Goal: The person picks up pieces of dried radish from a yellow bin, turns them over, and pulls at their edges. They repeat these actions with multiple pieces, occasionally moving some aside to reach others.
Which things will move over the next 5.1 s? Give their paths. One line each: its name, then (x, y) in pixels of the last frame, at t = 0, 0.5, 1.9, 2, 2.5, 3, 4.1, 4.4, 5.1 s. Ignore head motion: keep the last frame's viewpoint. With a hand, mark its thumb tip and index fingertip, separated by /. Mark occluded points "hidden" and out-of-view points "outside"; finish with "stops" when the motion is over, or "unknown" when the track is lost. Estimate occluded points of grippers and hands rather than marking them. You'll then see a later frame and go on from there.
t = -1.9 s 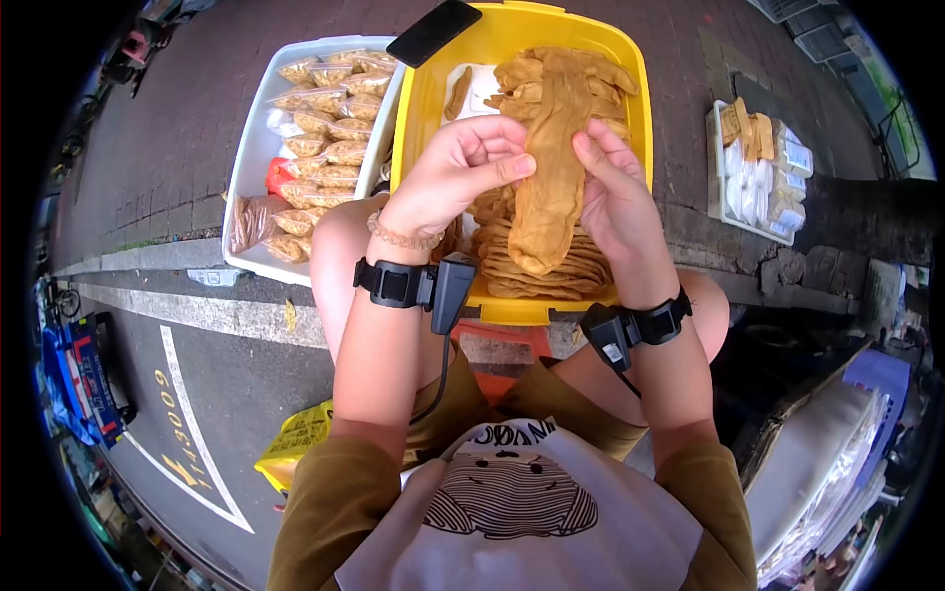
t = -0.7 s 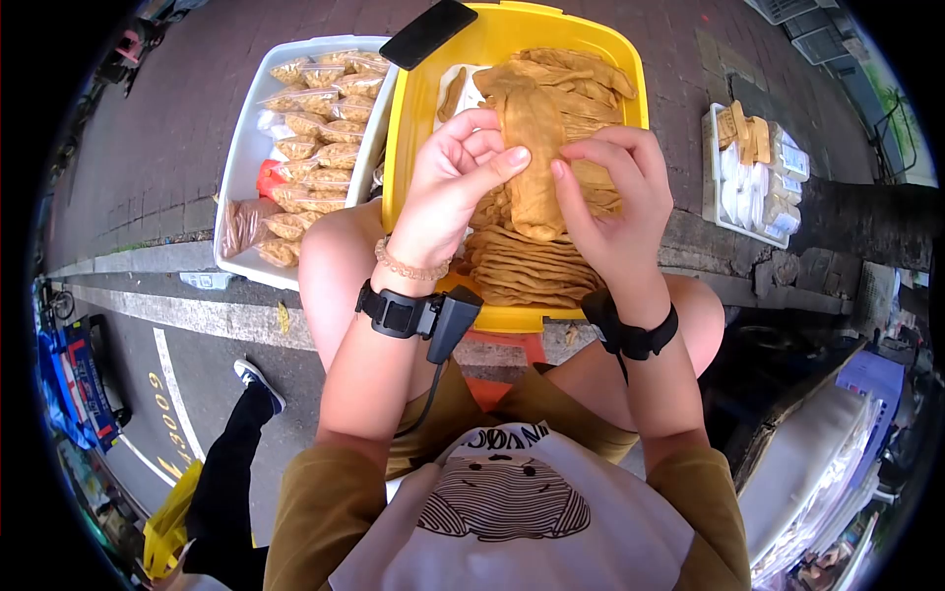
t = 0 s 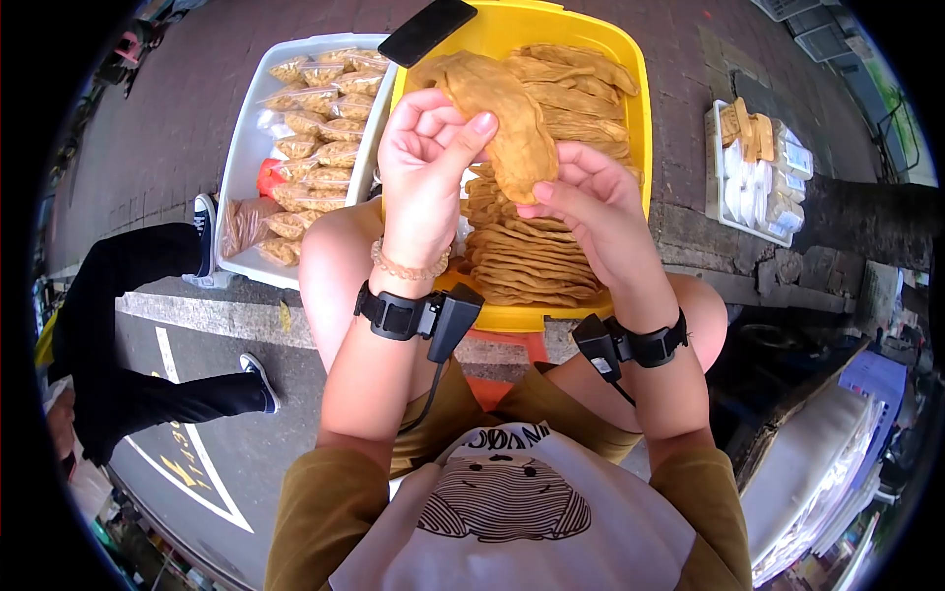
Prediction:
flat golden dried radish slice: (499, 121) (561, 134) (620, 125) (612, 130) (568, 174) (538, 204) (572, 215) stops
long tapered dried radish slice: hidden hidden hidden hidden hidden hidden (632, 62) (621, 82) (618, 88)
left hand: (484, 114)/(455, 91) (521, 147)/(516, 123) (122, 278)/(118, 236) (102, 327)/(88, 191) (468, 115)/(471, 101) (461, 138)/(444, 123) (550, 44)/(536, 39) (615, 81)/(613, 63) (607, 73)/(613, 56)
right hand: (539, 184)/(526, 148) (561, 160)/(571, 123) (651, 129)/(651, 120) (645, 129)/(644, 125) (660, 174)/(668, 168) (549, 209)/(544, 175) (646, 58)/(643, 57) (671, 55)/(663, 50) (672, 51)/(659, 46)

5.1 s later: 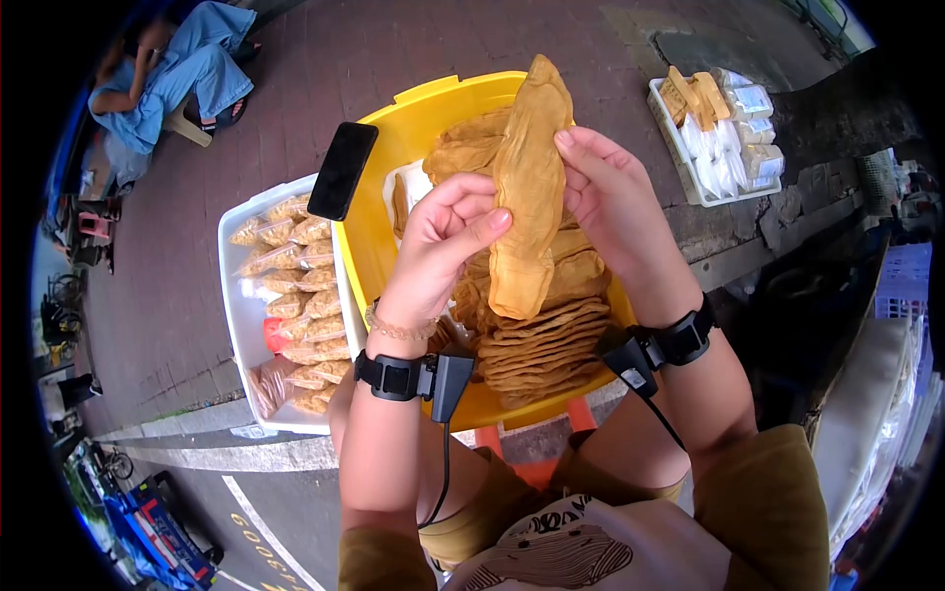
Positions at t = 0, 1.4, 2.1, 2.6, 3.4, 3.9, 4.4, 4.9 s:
long tapered dried radish slice: (530, 188) (450, 226) (441, 201) (460, 232) (498, 272) stops
wide wrinkled dried radish slice: hidden hidden hidden hidden hidden hidden (497, 128) (456, 171)
left hand: (501, 212)/(502, 176) (281, 182)/(319, 122) (399, 177)/(370, 123) (381, 216)/(370, 172) (322, 184)/(338, 167) (319, 185)/(332, 171) (321, 183)/(332, 171) (438, 182)/(471, 155)
right hand: (562, 134)/(547, 132) (464, 259)/(446, 181) (476, 240)/(469, 154) (478, 230)/(448, 218) (511, 183)/(489, 148) (495, 180)/(476, 145) (507, 147)/(518, 130) (507, 237)/(494, 193)

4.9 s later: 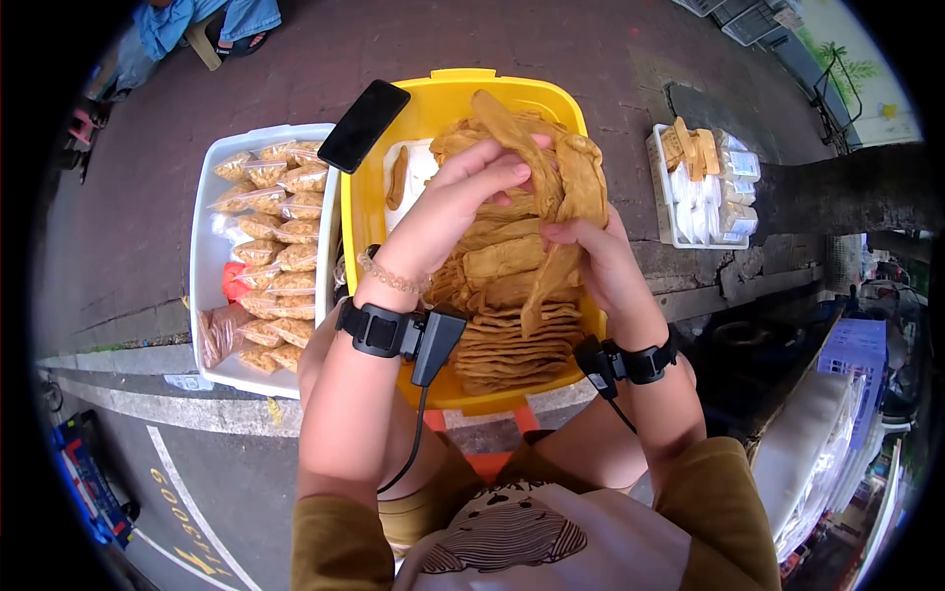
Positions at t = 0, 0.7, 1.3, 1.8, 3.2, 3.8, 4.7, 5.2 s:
wide wrinkled dried radish slice: (529, 152) (487, 157) (477, 175) (432, 184) (448, 198) (524, 154) (493, 131) (534, 156)
curled dried radish strip: (579, 207) (554, 186) (556, 196) (523, 224) (553, 198) (616, 168) hidden hidden
left hand: (522, 155)/(543, 143) (472, 130)/(474, 129) (431, 114)/(446, 105) (365, 110)/(431, 75) (351, 92)/(416, 66) (513, 163)/(520, 121) (503, 147)/(493, 106) (500, 147)/(501, 136)
right hand: (555, 221)/(549, 182) (539, 208)/(516, 178) (543, 201)/(521, 188) (489, 246)/(487, 223) (510, 253)/(520, 212) (560, 189)/(575, 165) (554, 169)/(542, 152) (570, 155)/(557, 144)

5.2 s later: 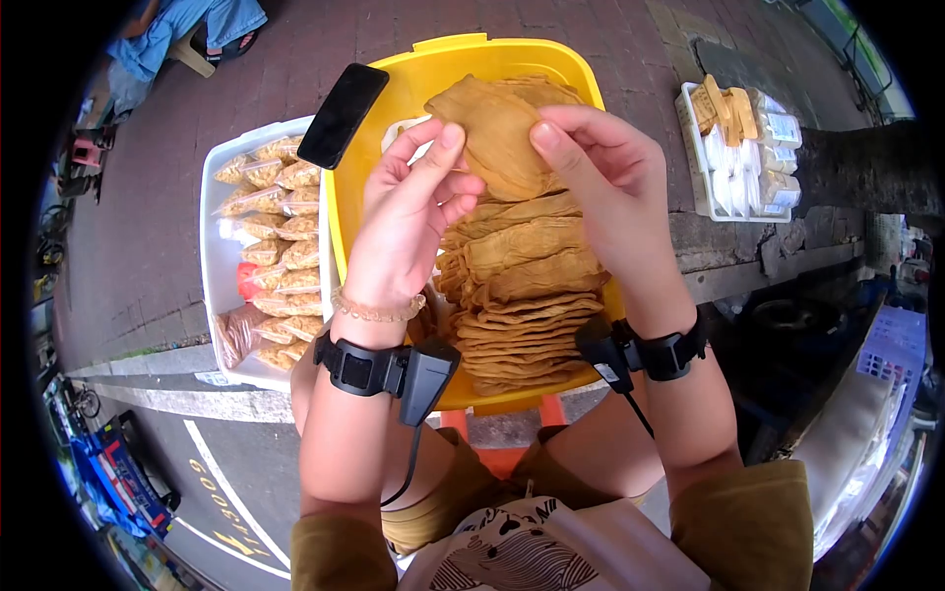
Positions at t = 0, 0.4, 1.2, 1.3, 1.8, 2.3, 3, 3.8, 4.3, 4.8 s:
wide wrinkled dried radish slice: (496, 136) (511, 146) (503, 159) (500, 168) (502, 154) (511, 163) (505, 158) (484, 184) (491, 167) (479, 174)
left hand: (449, 130)/(461, 113) (496, 165)/(484, 142) (501, 172)/(505, 127) (503, 173)/(495, 129) (490, 162)/(479, 149) (495, 168)/(491, 161) (484, 173)/(485, 168) (470, 162)/(466, 159) (472, 166)/(466, 160) (462, 159)/(462, 155)
right hand: (539, 130)/(523, 116) (538, 132)/(539, 128) (535, 129)/(525, 134) (537, 132)/(528, 139) (538, 169)/(543, 158) (537, 172)/(543, 157) (502, 180)/(523, 167) (503, 170)/(508, 156) (505, 175)/(514, 159) (493, 170)/(507, 150)

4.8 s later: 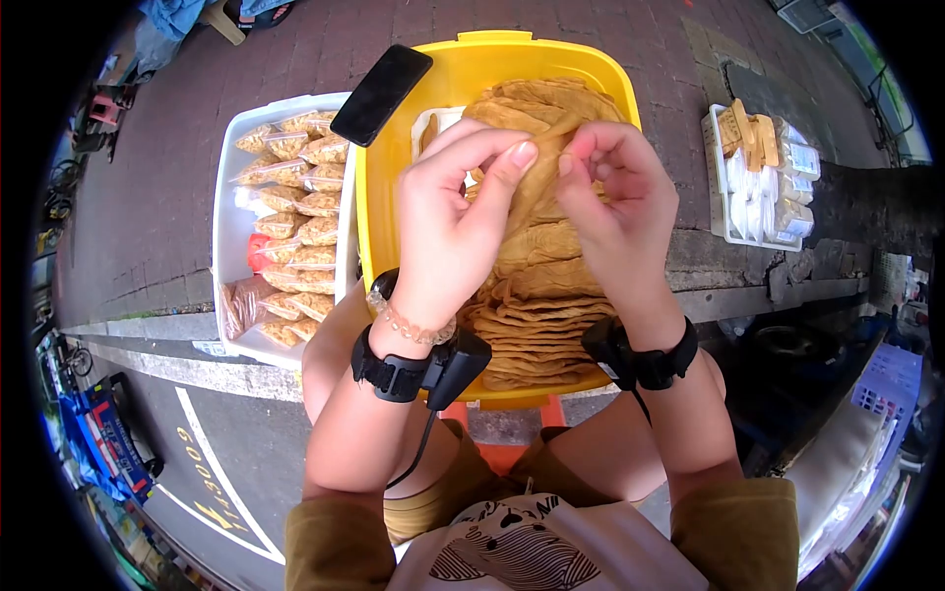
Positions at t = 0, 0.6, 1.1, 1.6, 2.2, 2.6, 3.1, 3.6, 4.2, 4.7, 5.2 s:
wide wrinkled dried radish slice: (540, 168) (535, 159) (555, 153) (546, 164) (549, 165) (543, 179) (542, 171) (548, 171) (544, 168) (533, 180) (529, 184)
left hand: (527, 151)/(524, 148) (514, 131)/(517, 130) (538, 172)/(534, 170) (531, 152)/(526, 149) (535, 162)/(534, 155) (532, 157)/(527, 155) (531, 151)/(527, 144) (532, 167)/(528, 165) (525, 156)/(531, 145) (520, 162)/(518, 162) (516, 166)/(512, 167)
right hand: (554, 166)/(570, 149) (572, 160)/(588, 151) (561, 170)/(575, 161) (555, 166)/(571, 156) (551, 168)/(567, 159) (556, 171)/(562, 156) (559, 162)/(568, 149) (548, 178)/(564, 166) (571, 160)/(573, 147) (551, 178)/(560, 172) (545, 177)/(555, 168)

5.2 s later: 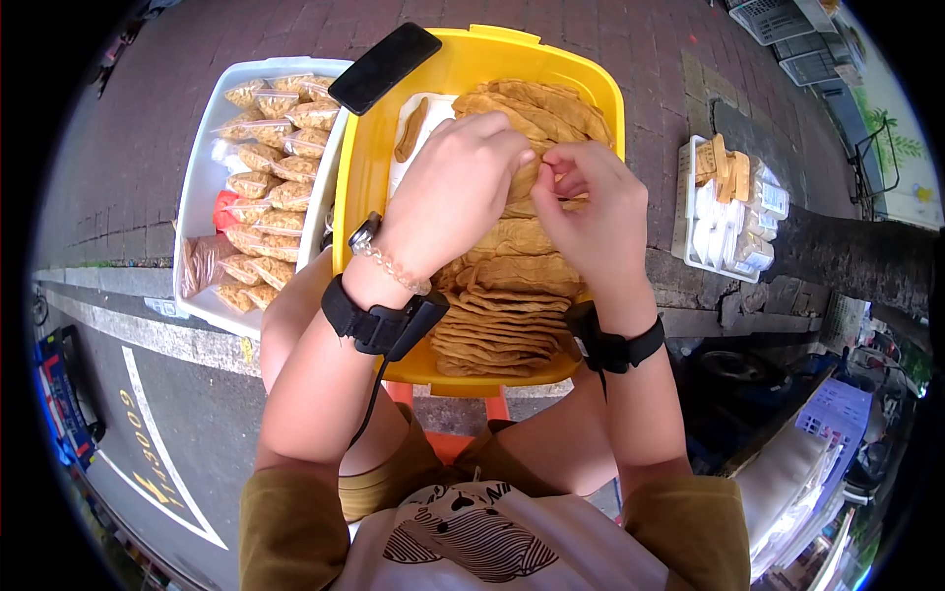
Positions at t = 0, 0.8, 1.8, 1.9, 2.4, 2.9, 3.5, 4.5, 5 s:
wide wrinkled dried radish slice: (527, 171) (523, 172) (527, 150) (521, 149) (497, 130) (501, 131) (542, 145) (571, 153) (562, 161)
left hand: (519, 153)/(513, 153) (511, 172)/(506, 172) (511, 130)/(499, 132) (508, 119)/(501, 119) (477, 86)/(484, 93) (483, 88)/(487, 94) (521, 119)/(525, 117) (551, 133)/(546, 136) (545, 127)/(541, 138)
right hand: (543, 168)/(554, 161) (538, 180)/(547, 179) (638, 138)/(624, 148) (636, 134)/(625, 136) (671, 128)/(659, 118) (689, 140)/(688, 110) (573, 137)/(565, 122) (555, 154)/(568, 120) (582, 158)/(595, 128)

